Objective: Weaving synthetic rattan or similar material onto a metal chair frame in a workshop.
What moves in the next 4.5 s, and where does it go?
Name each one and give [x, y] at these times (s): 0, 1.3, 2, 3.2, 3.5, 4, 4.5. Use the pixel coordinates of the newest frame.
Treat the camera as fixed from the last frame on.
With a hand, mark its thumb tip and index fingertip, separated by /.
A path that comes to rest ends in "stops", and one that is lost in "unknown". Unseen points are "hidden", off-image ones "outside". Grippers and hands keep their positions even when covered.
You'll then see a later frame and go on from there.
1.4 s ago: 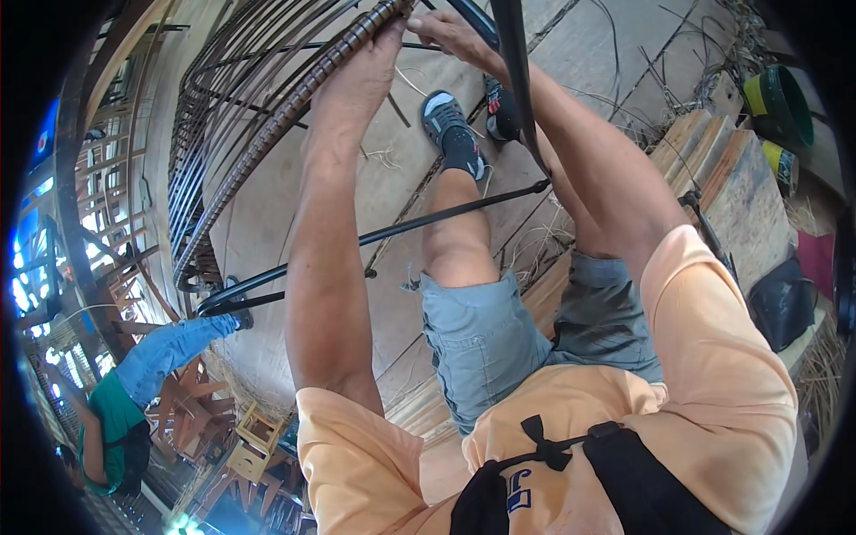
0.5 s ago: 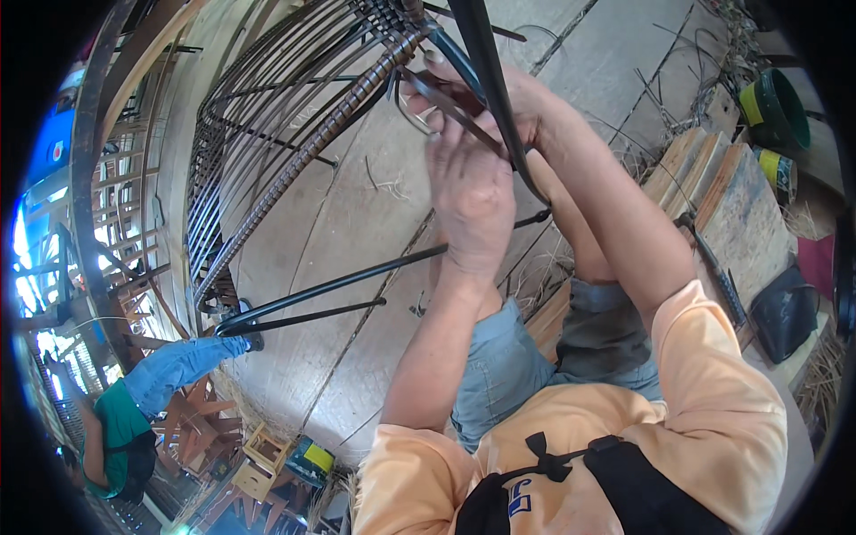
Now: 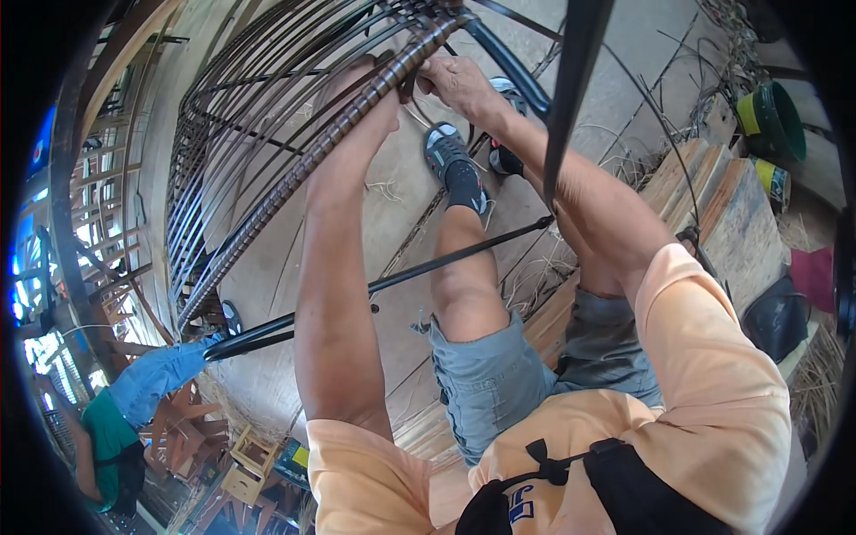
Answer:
long brown synthetic rattan strand: [408, 83] outside [325, 392] [424, 431] [477, 202] [424, 412] [448, 490]
left hand: [396, 71]/[395, 87] outside [364, 415]/[343, 411] [461, 431]/[450, 429] [489, 177]/[454, 160] [414, 369]/[421, 365] [369, 414]/[360, 408]
right hand: [419, 64]/[432, 84] [487, 194]/[478, 210] [536, 204]/[522, 212] [513, 242]/[519, 255] [516, 252]/[519, 249] [552, 237]/[545, 244] [596, 215]/[567, 251]

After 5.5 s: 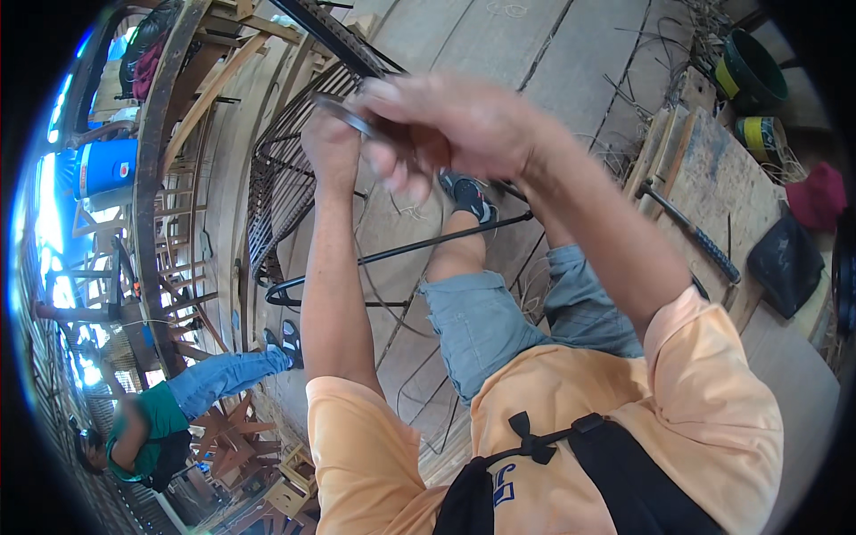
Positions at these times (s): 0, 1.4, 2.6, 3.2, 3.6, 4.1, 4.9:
long brown synthetic rattan strand: [368, 127] [360, 244] [434, 198] [450, 227] [446, 222] [462, 183] [399, 302]
left hand: [356, 108]/[349, 117] [351, 149]/[344, 145] [375, 189]/[372, 189] [425, 155]/[414, 147] [424, 146]/[413, 143] [462, 188]/[456, 167] [503, 453]/[506, 456]
right hand: [371, 91]/[351, 135] [417, 126]/[401, 134] [434, 143]/[417, 147] [471, 180]/[458, 188] [485, 178]/[473, 187] [486, 166]/[483, 180] [479, 210]/[479, 223]

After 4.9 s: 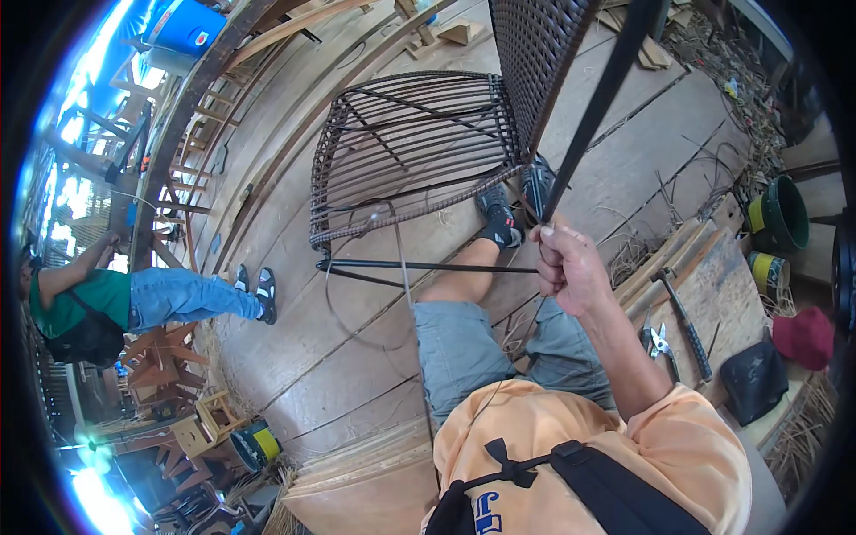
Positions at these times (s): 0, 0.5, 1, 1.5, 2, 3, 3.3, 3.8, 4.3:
long brown synthetic rattan strand: [405, 288] [422, 264] [420, 256] [411, 271] [419, 256] [410, 316] [434, 278] [396, 315] [350, 407]
left hand: [433, 471]/[434, 475] [501, 261]/[495, 226] [511, 225]/[512, 202] [448, 309]/[433, 292] [446, 250]/[424, 239] [380, 487]/[379, 485] [431, 277]/[429, 268] [396, 351]/[397, 359] outside
right hand: [546, 228]/[540, 239] [558, 269]/[552, 284] [555, 282]/[549, 296] [559, 272]/[552, 286] [565, 241]/[563, 260] [575, 242]/[566, 257] [578, 239]/[571, 255] [575, 248]/[574, 265] [577, 229]/[568, 243]

